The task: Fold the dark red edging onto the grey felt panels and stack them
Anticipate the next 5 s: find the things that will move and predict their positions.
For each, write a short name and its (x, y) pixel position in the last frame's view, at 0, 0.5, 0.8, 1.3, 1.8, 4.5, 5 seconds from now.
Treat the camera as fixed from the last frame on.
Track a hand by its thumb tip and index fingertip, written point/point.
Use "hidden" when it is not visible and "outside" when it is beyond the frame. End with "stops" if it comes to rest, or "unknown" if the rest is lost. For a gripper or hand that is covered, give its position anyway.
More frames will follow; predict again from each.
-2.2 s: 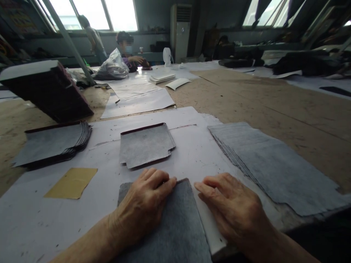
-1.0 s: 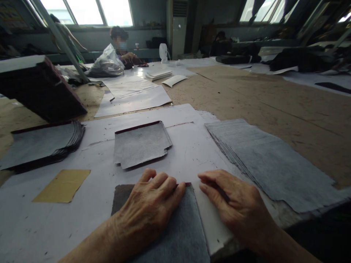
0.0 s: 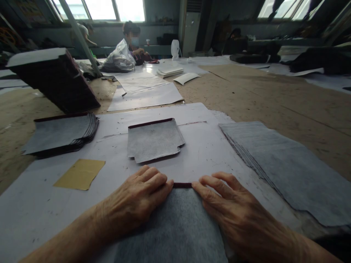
grey felt panel with dark red edging: (174, 230) (171, 230) (167, 229) (164, 227) (159, 223) hidden hidden
left hand: (163, 192)/(177, 184) (165, 193)/(174, 188) (153, 191)/(167, 186) (142, 191)/(155, 184) (131, 187)/(147, 185) (129, 218)/(130, 215) unknown
right hand: (215, 202)/(192, 194) (205, 179)/(191, 178) (188, 192)/(176, 191) (183, 195)/(164, 185) (161, 190)/(148, 185) unknown

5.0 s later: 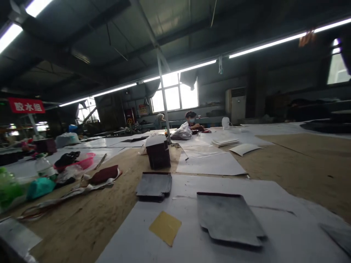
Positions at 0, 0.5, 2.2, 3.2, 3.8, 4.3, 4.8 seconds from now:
grey felt panel with dark red edging: hidden outside (226, 218) stops

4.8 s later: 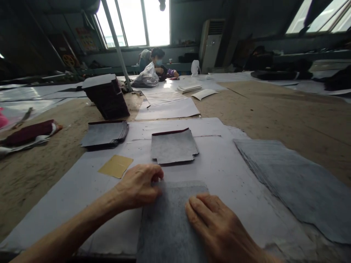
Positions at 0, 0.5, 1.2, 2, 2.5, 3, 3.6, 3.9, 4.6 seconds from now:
grey felt panel with dark red edging: (175, 225) (179, 216) (185, 215) (186, 215) (187, 217) (183, 216) (173, 216) (170, 211) (163, 208)
left hand: (158, 189)/(162, 183) (181, 186)/(188, 184) (179, 183)/(190, 186) (180, 193)/(190, 195) (179, 193)/(189, 198) (180, 192)/(185, 201) (158, 190)/(172, 186) (161, 192)/(172, 187) (144, 192)/(154, 193)
right hand: (201, 222)/(183, 211) (206, 221)/(189, 211) (203, 184)/(198, 187) (207, 188)/(198, 190) (219, 192)/(208, 185) (197, 190)/(187, 191) (192, 194)/(181, 185) (184, 191)/(176, 186) (172, 193)/(162, 186)

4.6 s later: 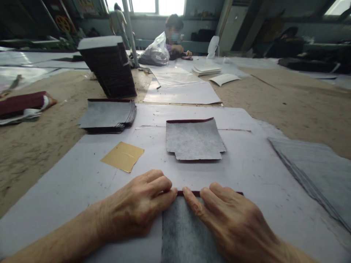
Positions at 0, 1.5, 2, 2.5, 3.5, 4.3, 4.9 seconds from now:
grey felt panel with dark red edging: (200, 234) (197, 246) (191, 249) (185, 253) (229, 250) (197, 140) (200, 138)
left hand: (163, 199)/(177, 201) (162, 244)/(172, 223) unknown
right hand: (206, 207)/(186, 192) (191, 202)/(169, 197) unknown

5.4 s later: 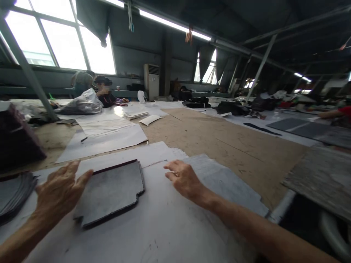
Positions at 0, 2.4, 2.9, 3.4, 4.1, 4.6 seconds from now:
grey felt panel with dark red edging: (228, 186) hidden outside outside outside outside

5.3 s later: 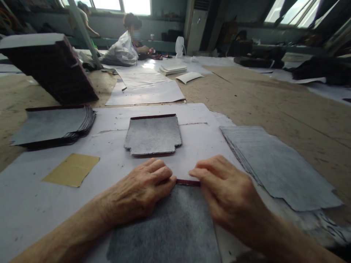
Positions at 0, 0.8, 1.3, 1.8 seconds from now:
grey felt panel with dark red edging: (166, 226) (155, 222) (149, 218) (149, 209)
left hand: (167, 186)/(175, 187) (136, 177)/(151, 178) (134, 182)/(147, 186) (119, 189)/(127, 194)
right hand: (203, 177)/(188, 176) (187, 188)/(169, 177) (161, 188)/(152, 188) (162, 183)/(142, 175)

